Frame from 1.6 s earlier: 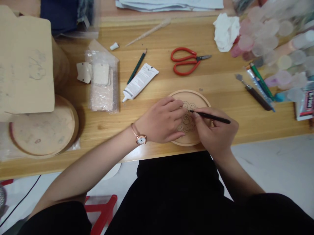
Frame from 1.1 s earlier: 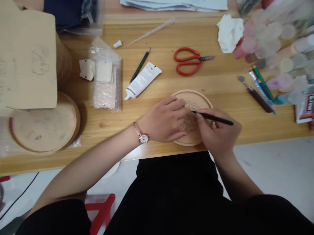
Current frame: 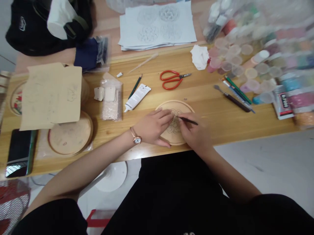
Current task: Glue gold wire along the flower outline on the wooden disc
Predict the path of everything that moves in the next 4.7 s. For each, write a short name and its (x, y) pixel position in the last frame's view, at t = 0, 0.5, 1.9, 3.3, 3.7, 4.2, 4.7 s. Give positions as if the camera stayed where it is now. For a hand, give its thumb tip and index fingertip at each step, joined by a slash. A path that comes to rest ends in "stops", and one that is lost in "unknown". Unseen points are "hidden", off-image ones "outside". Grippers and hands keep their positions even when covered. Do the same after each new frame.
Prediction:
black tweezers: (187, 120) (186, 113) stops
left hand: (173, 148)/(174, 119) (187, 145)/(174, 118) (182, 138)/(174, 118) (171, 129)/(174, 114) stops
right hand: (181, 119)/(178, 117) (180, 114)/(176, 115) (179, 113)/(175, 114) stops

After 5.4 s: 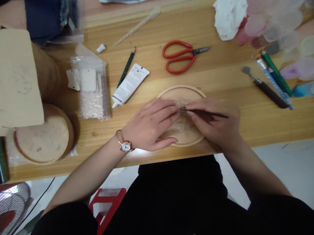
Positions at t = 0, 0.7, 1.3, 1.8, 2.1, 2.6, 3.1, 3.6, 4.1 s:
left hand: (179, 142)/(181, 118) (179, 153)/(174, 131) (179, 150)/(178, 126) (179, 151)/(182, 124) (180, 151)/(181, 124) (183, 156)/(178, 125) (184, 155)/(178, 126) (186, 155)/(174, 127) (184, 155)/(175, 128)

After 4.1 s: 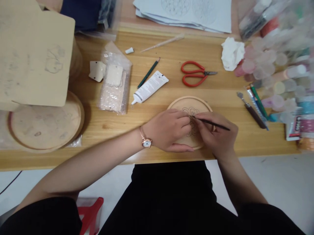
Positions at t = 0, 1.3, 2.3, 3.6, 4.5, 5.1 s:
black tweezers: (211, 123) (215, 121) (223, 118) (215, 122) (234, 125) (226, 123)
left hand: (198, 154)/(185, 131) (199, 159)/(192, 129) (200, 157)/(189, 130) (199, 154)/(190, 128) (197, 155)/(193, 128) (197, 154)/(193, 129)
right hand: (197, 120)/(195, 119) (199, 119)/(199, 114) (205, 114)/(207, 109) (199, 119)/(197, 117) (212, 118)/(212, 119) (205, 119)/(206, 118)

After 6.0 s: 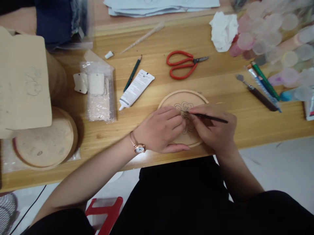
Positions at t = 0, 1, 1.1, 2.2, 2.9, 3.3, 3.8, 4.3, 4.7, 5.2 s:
black tweezers: (207, 117) (208, 116) (211, 116) (236, 110) (227, 108) (238, 147) (282, 127) (223, 96) (240, 99) hidden
left hand: (194, 153)/(183, 127) (186, 138)/(183, 114) (187, 137)/(183, 113) (169, 109)/(179, 99) (175, 135)/(175, 120) (250, 199)/(249, 164) (214, 176)/(207, 173) (211, 128)/(197, 117) (235, 144)/(223, 133) unknown
right hand: (192, 115)/(188, 114) (193, 115)/(190, 113) (194, 115)/(192, 113) (225, 105)/(218, 100) (219, 108)/(209, 99) (225, 146)/(219, 133) (248, 119)/(249, 108) (202, 93)/(201, 91) (239, 83)/(208, 91) unknown

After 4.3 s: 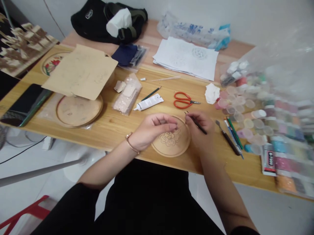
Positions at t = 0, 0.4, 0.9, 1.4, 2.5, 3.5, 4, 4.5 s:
black tweezers: (196, 123) (200, 125) (233, 127) hidden hidden hidden hidden hidden
left hand: (178, 126)/(175, 122) (183, 133)/(183, 133) (198, 120)/(193, 114) unknown
right hand: (185, 117)/(185, 116) (199, 116)/(187, 116) (210, 116)/(225, 99) unknown

